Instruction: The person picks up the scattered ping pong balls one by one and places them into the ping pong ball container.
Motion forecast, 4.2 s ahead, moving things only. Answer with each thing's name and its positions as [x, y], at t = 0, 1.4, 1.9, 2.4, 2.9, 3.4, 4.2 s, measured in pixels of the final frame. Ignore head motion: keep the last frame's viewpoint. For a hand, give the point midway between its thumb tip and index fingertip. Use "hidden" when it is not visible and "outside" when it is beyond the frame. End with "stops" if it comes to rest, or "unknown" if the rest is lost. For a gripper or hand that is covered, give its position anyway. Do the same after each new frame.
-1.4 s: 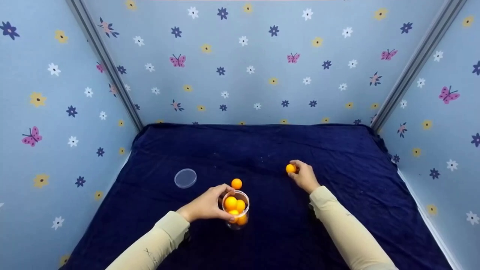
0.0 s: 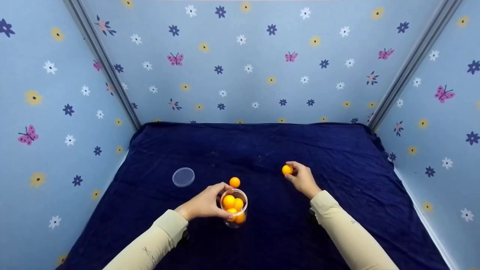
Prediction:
orange ping pong ball: [287, 170] [278, 173] [275, 174] [270, 175] [265, 176] [260, 177] [254, 180]
right hand: [281, 166] [272, 170] [268, 171] [263, 172] [258, 173] [253, 174] [247, 178]

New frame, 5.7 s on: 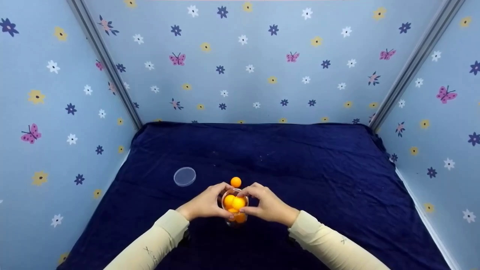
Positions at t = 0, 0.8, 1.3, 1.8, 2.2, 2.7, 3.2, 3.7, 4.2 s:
clear plastic ball container: [236, 207] [236, 207] [236, 207] [236, 207] [236, 208] [235, 207] [240, 201] [251, 196] [263, 194]
orange ping pong ball: [239, 202] [239, 205] [241, 204] [241, 204] [241, 204] [240, 205] [246, 199] [256, 195] [269, 193]
left hand: [230, 201] [231, 201] [231, 201] [231, 200] [230, 200] [226, 199] [227, 198] [231, 193] [237, 186]
right hand: [233, 200] [234, 202] [236, 196] [236, 200] [232, 199] [230, 199] [236, 193] [247, 188] [258, 187]

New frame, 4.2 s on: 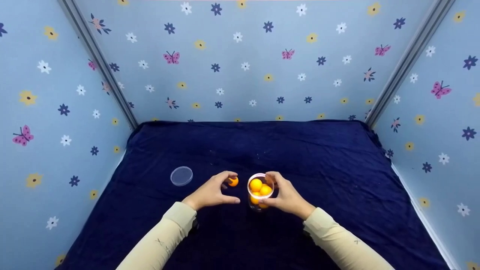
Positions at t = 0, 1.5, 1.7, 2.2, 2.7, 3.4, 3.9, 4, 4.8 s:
clear plastic ball container: [260, 192] [271, 193] stops
orange ping pong ball: [265, 191] [276, 193] stops
orange ping pong ball: [233, 181] [233, 181] [233, 181] [233, 181] [233, 181] [233, 180] [233, 178] [233, 177] [240, 171]
left hand: [234, 185] [232, 177] [233, 177] [232, 176] [231, 177] [230, 178] [230, 175] [230, 174] [237, 169]
right hand: [255, 185] [267, 186] [268, 185] [269, 185] [270, 187] [270, 189] stops

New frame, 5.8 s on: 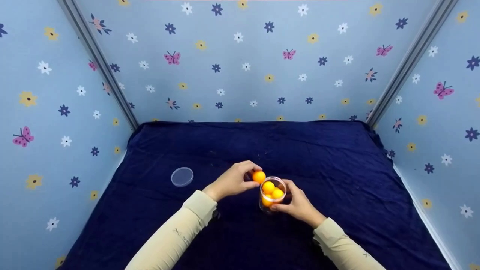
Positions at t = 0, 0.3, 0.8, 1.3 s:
orange ping pong ball: [259, 176] [264, 179] [268, 186] [268, 188]
left hand: [255, 174] [260, 177] [265, 183] [265, 186]

